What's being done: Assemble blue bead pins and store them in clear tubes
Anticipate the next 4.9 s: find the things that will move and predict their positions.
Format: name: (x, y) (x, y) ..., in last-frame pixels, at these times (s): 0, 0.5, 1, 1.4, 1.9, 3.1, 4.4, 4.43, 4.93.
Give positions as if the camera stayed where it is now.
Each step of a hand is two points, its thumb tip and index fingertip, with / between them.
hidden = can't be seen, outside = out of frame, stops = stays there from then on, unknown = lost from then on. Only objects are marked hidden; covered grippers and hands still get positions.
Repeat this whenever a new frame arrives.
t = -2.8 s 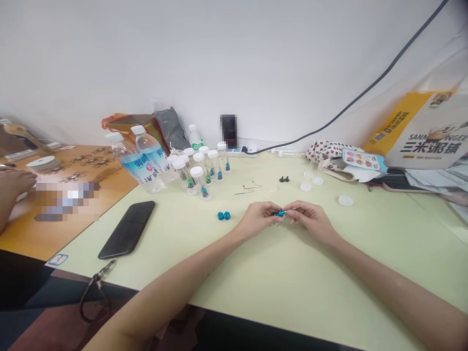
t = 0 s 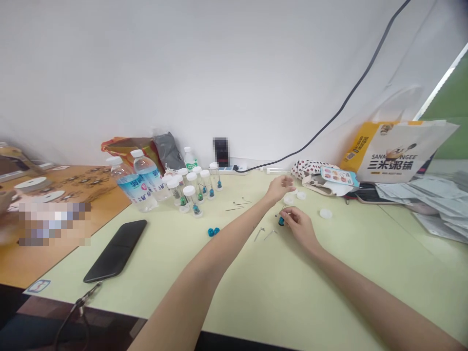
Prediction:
blue bead pin: (282, 220) (278, 227) (266, 219) (253, 204) (253, 207) (245, 208) hidden hidden (240, 225)
clear plastic tube: (289, 194) (240, 220) (237, 226) (243, 223) (245, 218) (238, 216) stops
left hand: (296, 189)/(293, 182) (249, 210)/(245, 204) (249, 215)/(250, 207) (253, 221)/(256, 210) (255, 219)/(256, 211) (249, 215)/(249, 205) (251, 219)/(250, 202) (252, 219)/(250, 202) (246, 212)/(243, 199)
right hand: (283, 213)/(281, 217) (283, 217)/(278, 216) (274, 202)/(270, 204) (267, 183)/(262, 183) (265, 186)/(263, 189) (262, 193)/(254, 201) (257, 204)/(253, 215) (256, 206)/(254, 219) (261, 196)/(253, 204)

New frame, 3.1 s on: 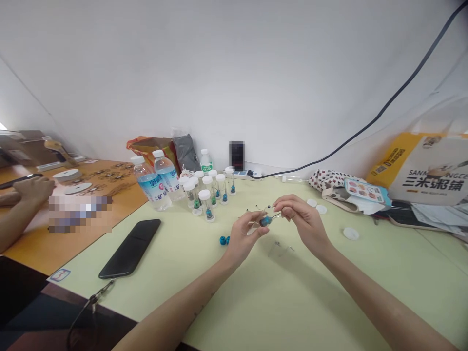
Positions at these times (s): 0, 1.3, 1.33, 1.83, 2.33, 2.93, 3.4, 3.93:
blue bead pin: (266, 220) hidden hidden (257, 236) (259, 237) (258, 255) (259, 238) (255, 241)
clear plastic tube: (257, 227) (261, 228) (262, 228) (259, 226) (259, 231) (263, 247) (259, 231) (256, 232)
white tube cap: (351, 233) (351, 233) (351, 233) (351, 233) (351, 233) (351, 233) (351, 233) (324, 221)
small metal hex key: (287, 250) (287, 250) (287, 250) (287, 250) (285, 247) (287, 223) hidden hidden
left hand: (268, 227)/(268, 215) (270, 231)/(268, 212) (270, 232)/(269, 213) (264, 223)/(261, 208) (256, 215)/(254, 207) (280, 245)/(279, 229) (259, 217)/(257, 204) (264, 224)/(263, 213)
right hand: (286, 206)/(276, 213) (279, 217)/(272, 228) (278, 219)/(273, 232) (284, 208)/(273, 215) (300, 249)/(295, 252) (299, 216)/(297, 222) (322, 200)/(318, 199) (324, 224)/(325, 222)

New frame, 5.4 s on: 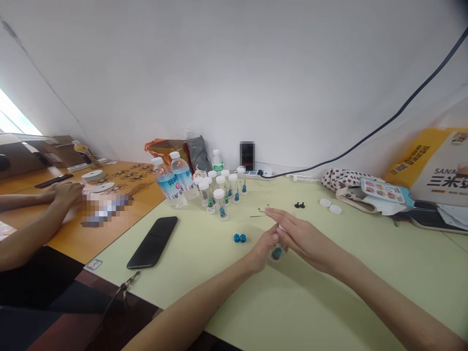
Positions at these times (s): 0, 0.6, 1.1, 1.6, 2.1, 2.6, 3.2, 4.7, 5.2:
blue bead pin: (276, 253) (275, 253) (272, 251) (257, 214) hidden hidden (252, 193) stops
clear plastic tube: (279, 246) (275, 245) (272, 246) (253, 204) hidden hidden (251, 186) stops
white tube cap: hidden (273, 226) (272, 230) (248, 185) hidden hidden (250, 174) stops
blue bead: (243, 238) (243, 238) (243, 238) (243, 238) (243, 238) (243, 238) (243, 238) (281, 228) (282, 232)
black flanged pin piece: (297, 205) (297, 205) (297, 205) (297, 205) (297, 205) (297, 205) (297, 205) (297, 231) (298, 236)
left hand: (280, 234)/(289, 241) (267, 224)/(284, 241) (266, 220)/(279, 239) (256, 196)/(254, 191) (254, 181)/(252, 167) (251, 183)/(257, 171) (252, 236)/(249, 228) (278, 224)/(283, 227) (284, 235)/(286, 231)
right hand: (280, 231)/(265, 213) (278, 223)/(259, 197) (235, 206)/(237, 184) (320, 223)/(315, 217) (319, 232)/(311, 228) (320, 232)/(311, 228) (319, 229)/(312, 222) (303, 235)/(294, 234) (295, 238)/(294, 242)

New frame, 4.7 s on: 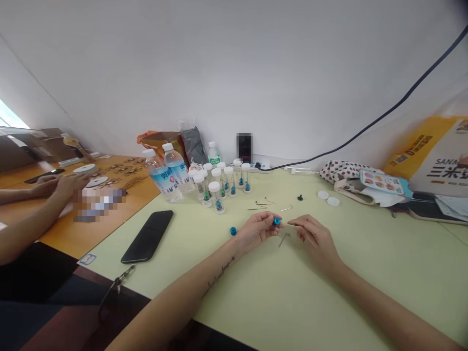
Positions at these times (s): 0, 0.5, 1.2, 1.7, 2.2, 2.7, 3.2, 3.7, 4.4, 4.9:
blue bead: (277, 221) (279, 225) (279, 225) (281, 228) stops
black flanged pin piece: (294, 224) (295, 229) (291, 229) (290, 230) stops
left hand: (274, 217)/(280, 220) (281, 228)/(282, 224) (278, 224)/(282, 223) (281, 229)/(282, 226) (282, 228)/(282, 227) (282, 229)/(283, 227) (282, 230)/(282, 228) stops
right hand: (300, 227)/(291, 227) (292, 231)/(291, 235) (293, 231)/(288, 229) (293, 233)/(288, 232) (293, 234)/(288, 233) (295, 232)/(290, 232) (294, 234)/(290, 235) stops

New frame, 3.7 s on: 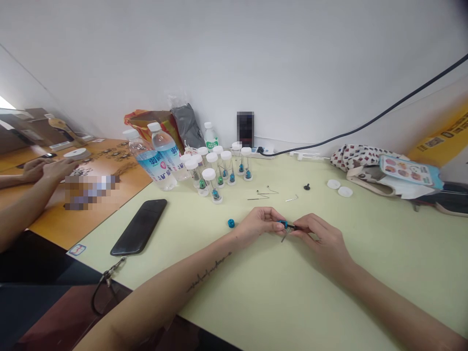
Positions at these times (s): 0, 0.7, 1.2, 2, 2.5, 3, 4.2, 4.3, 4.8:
thin metal rod: (306, 230) (308, 234) (310, 235) hidden hidden hidden (298, 220) (298, 220) hidden
right hand: (296, 230)/(295, 231) (296, 231)/(296, 231) (295, 231)/(296, 231) (296, 231)/(296, 231) (297, 231)/(296, 229) (297, 230)/(295, 227) (302, 224)/(291, 219) stops

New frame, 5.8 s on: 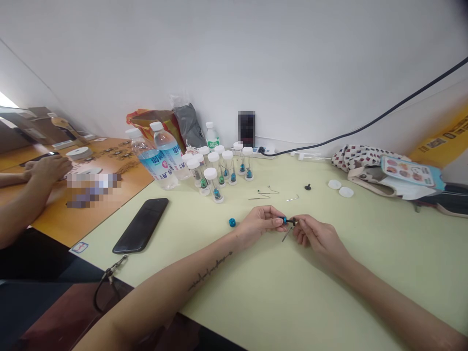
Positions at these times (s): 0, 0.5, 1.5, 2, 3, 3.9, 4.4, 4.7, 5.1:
right hand: (303, 223)/(292, 226) (302, 224)/(293, 229) (299, 226)/(294, 225) (298, 226)/(295, 229) (300, 225)/(294, 214) (300, 225)/(293, 217) (301, 225)/(294, 224) (297, 227)/(294, 219) (299, 226)/(295, 224)

